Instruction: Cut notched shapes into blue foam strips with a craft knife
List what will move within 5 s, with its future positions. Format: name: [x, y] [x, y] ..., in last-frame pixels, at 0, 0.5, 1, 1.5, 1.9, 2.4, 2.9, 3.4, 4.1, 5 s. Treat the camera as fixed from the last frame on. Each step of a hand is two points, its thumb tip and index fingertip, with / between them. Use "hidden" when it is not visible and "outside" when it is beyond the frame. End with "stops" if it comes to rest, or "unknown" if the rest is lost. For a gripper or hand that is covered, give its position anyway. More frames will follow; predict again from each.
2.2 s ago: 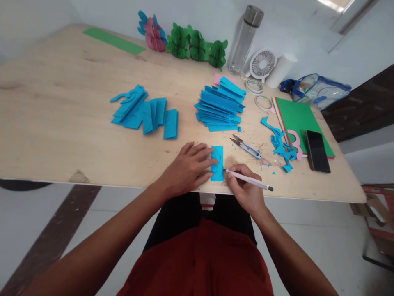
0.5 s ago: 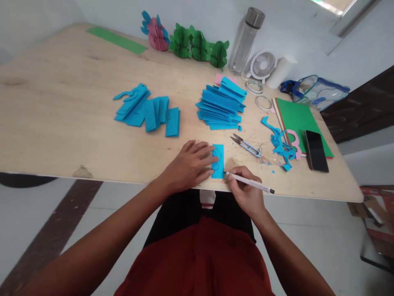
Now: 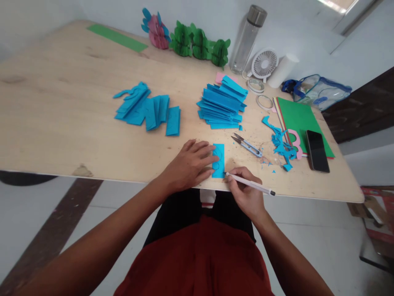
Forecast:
white pen with black tip: [249, 183] [249, 185] [247, 185] [241, 189] [241, 189] [241, 190] [245, 189] [250, 186] stops
right hand: [229, 177]/[229, 178] [229, 178]/[228, 180] [227, 178]/[226, 182] [222, 181]/[219, 184] [221, 181]/[218, 185] [223, 181]/[219, 184] [226, 179]/[224, 183] [230, 176]/[229, 179] stops

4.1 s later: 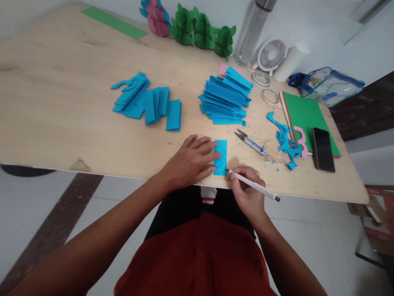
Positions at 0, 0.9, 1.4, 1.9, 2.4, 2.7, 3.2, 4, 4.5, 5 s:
white pen with black tip: [253, 184] [254, 184] [245, 189] [242, 189] [242, 190] [242, 191] [244, 190] [246, 184] [243, 176] [245, 169]
right hand: [233, 174]/[231, 177] [233, 173]/[232, 175] [225, 179]/[222, 182] [222, 179]/[220, 181] [223, 180]/[219, 182] [223, 180]/[220, 182] [227, 175]/[223, 173] [229, 172]/[223, 170] [227, 165]/[222, 164] [225, 163]/[222, 164]

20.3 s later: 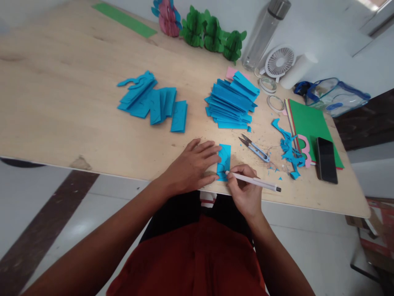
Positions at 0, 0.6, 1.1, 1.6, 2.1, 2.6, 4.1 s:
white pen with black tip: [253, 181] [251, 181] [252, 181] [252, 181] [250, 181] [258, 183] [233, 191]
right hand: [231, 173]/[230, 176] [229, 173]/[228, 177] [231, 173]/[230, 176] [232, 172]/[231, 175] [231, 170]/[229, 172] [234, 172]/[233, 173] [232, 175]/[227, 165]

